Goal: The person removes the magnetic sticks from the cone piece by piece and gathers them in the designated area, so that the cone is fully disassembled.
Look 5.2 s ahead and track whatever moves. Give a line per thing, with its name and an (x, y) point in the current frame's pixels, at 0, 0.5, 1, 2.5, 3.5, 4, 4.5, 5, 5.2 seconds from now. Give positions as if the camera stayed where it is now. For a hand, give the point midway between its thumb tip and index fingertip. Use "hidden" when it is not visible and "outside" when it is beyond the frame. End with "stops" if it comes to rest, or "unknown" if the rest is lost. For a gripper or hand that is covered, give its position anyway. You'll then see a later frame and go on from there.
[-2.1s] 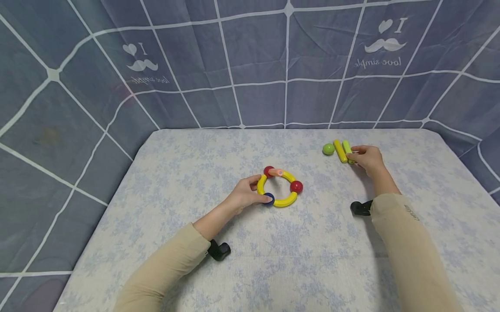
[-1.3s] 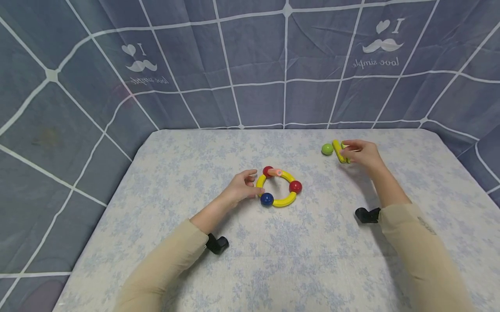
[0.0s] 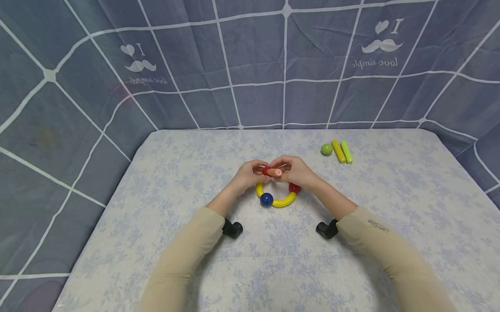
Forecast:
salmon pink straight magnetic stick: (273, 172) (274, 167) (275, 160) (272, 153) (271, 154) (270, 152) (287, 150) (319, 145) (333, 144)
right hand: (269, 173) (268, 170) (268, 164) (269, 158) (268, 160) (267, 157) (283, 153) (316, 147) (330, 147)

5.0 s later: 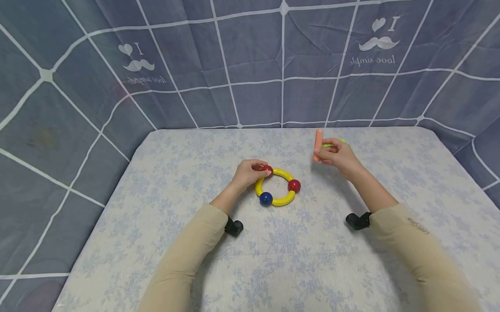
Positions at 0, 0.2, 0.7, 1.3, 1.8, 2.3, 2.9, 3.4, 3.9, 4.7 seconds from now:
salmon pink straight magnetic stick: (318, 145) (332, 143) (352, 146) (357, 148) (355, 149) stops
left hand: (267, 169) (267, 169) (267, 169) (267, 169) (267, 169) (267, 169) (267, 169) (262, 171) (257, 184) (264, 196)
right hand: (315, 147) (328, 146) (350, 148) (356, 149) (353, 149) (352, 149) (354, 149) (352, 147) (331, 157) (285, 193)

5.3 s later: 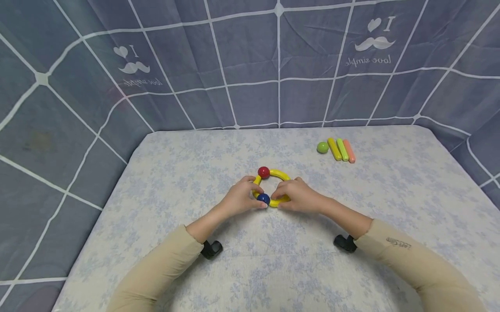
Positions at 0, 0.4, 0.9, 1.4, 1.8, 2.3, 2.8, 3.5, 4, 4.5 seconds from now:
yellow curved magnetic stick: (279, 202) (278, 202) (278, 203) (284, 205) (292, 203) (300, 196) (305, 190) (307, 186) stops
red magnetic ball: (263, 172) (263, 172) (263, 172) (262, 174) (262, 176) (263, 178) (264, 181) (263, 188) stops
yellow curved magnetic stick: (257, 182) (257, 182) (257, 183) (255, 184) (255, 185) (254, 189) (253, 193) (252, 199) stops
blue magnetic ball: (264, 199) (263, 199) (264, 200) (261, 202) (260, 203) (258, 207) (256, 211) (254, 218) stops
right hand: (272, 205) (270, 206) (270, 207) (276, 208) (285, 205) (296, 194) (299, 185) (297, 182) stops

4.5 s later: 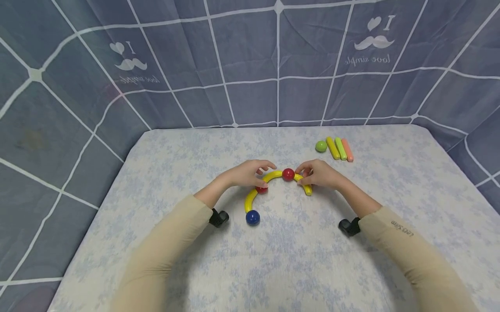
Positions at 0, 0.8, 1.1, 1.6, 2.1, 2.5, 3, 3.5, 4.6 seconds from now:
yellow curved magnetic stick: (305, 183) (305, 183) (305, 183) (305, 184) (306, 185) (306, 185) (306, 185) (306, 185) (298, 155)
left hand: (269, 178) (280, 174) (280, 175) (280, 176) (283, 179) stops
right hand: (295, 179) (295, 178) (295, 179) (295, 180) (294, 181) (294, 182) (294, 182) (296, 181) (291, 149)

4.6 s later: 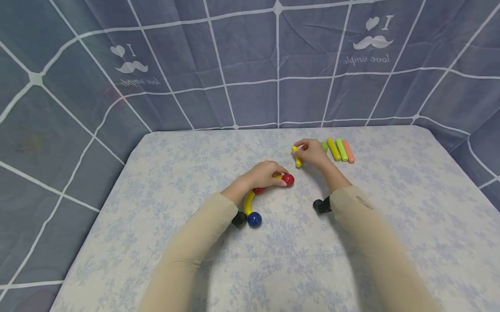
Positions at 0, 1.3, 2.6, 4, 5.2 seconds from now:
left hand: (286, 180) (283, 181) (268, 176) stops
right hand: (292, 150) (291, 148) (282, 175) (282, 179) (283, 181)

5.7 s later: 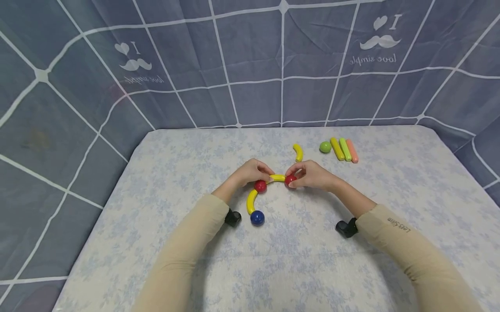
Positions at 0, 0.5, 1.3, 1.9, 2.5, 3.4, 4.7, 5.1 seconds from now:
red magnetic ball: (291, 181) (290, 182) (319, 166) (330, 158) (330, 157) (329, 157) hidden (330, 158)
left hand: (271, 178) (271, 178) (271, 178) (271, 178) (271, 178) (271, 178) (264, 176) (258, 185)
right hand: (285, 182) (285, 183) (315, 165) (326, 155) (326, 155) (326, 154) (310, 162) (283, 174)

